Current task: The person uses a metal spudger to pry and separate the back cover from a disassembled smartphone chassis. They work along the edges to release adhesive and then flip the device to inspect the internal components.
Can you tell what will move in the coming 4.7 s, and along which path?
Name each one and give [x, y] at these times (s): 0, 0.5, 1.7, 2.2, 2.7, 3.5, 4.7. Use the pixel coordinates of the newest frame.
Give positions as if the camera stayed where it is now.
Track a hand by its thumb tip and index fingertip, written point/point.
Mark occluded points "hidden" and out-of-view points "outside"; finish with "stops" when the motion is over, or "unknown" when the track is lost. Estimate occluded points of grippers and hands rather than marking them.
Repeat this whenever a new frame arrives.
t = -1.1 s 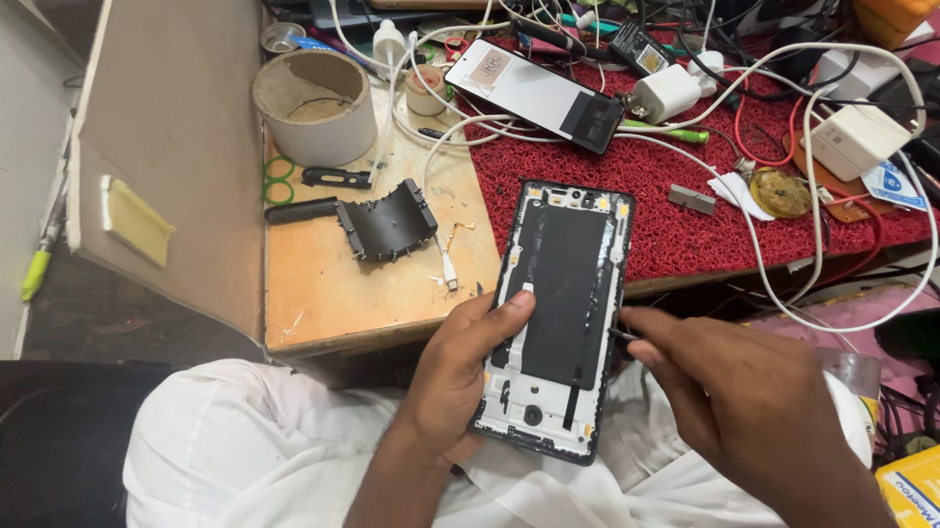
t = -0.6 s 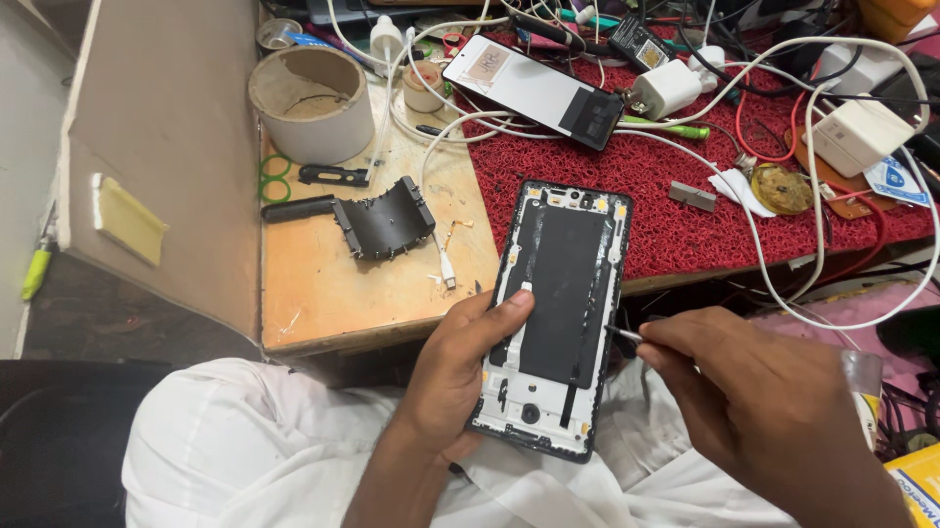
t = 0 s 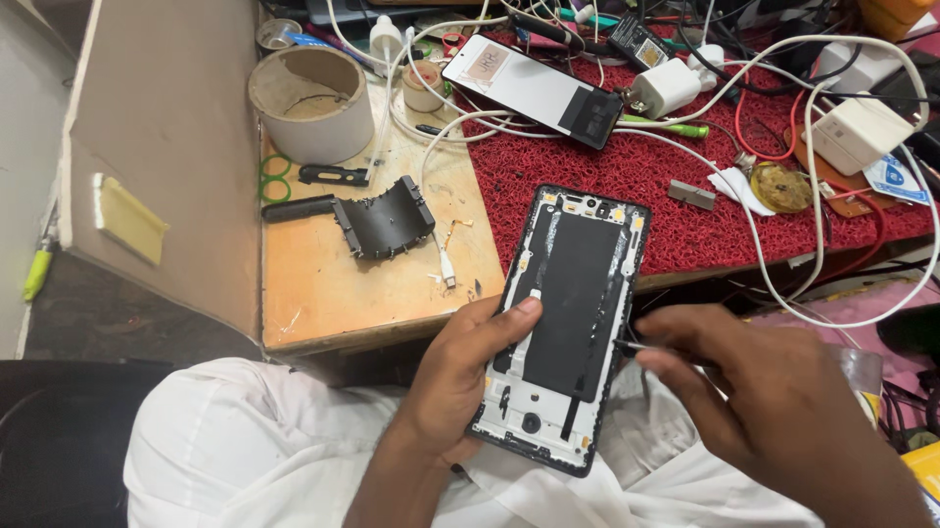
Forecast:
thin metal spudger: [637, 346] [637, 338] [646, 337] [654, 345] [639, 323] [649, 337] [659, 335]
right hand: [649, 372]/[654, 336] [651, 356]/[659, 331] [655, 353]/[661, 323] [655, 370]/[673, 344] [660, 336]/[668, 318] [668, 357]/[668, 327] [672, 356]/[674, 324]

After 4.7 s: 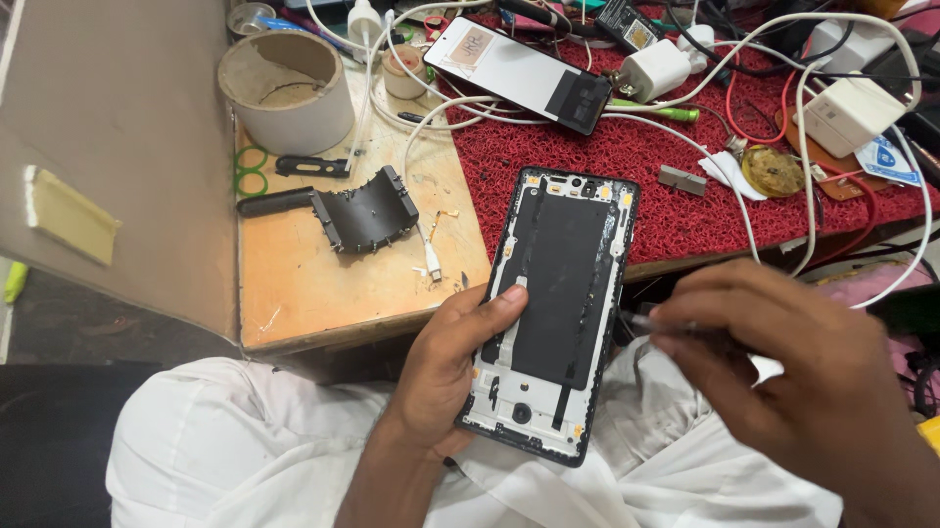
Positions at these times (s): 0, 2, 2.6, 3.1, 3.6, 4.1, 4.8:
disassembled smartphone chassis: [549, 314] [531, 151] [645, 157] [506, 254] [526, 292] [552, 304] [558, 310]
left hand: [514, 292]/[563, 301] [523, 102]/[525, 121] [552, 197]/[552, 166] [527, 226]/[556, 207] [554, 292]/[555, 227] [583, 312]/[598, 282] [590, 313]/[612, 303]
right hand: [663, 344]/[664, 312] [536, 187]/[544, 110] [786, 294]/[609, 264] [674, 280]/[662, 257] [620, 275]/[616, 226] [638, 290]/[641, 246] [632, 294]/[661, 270]

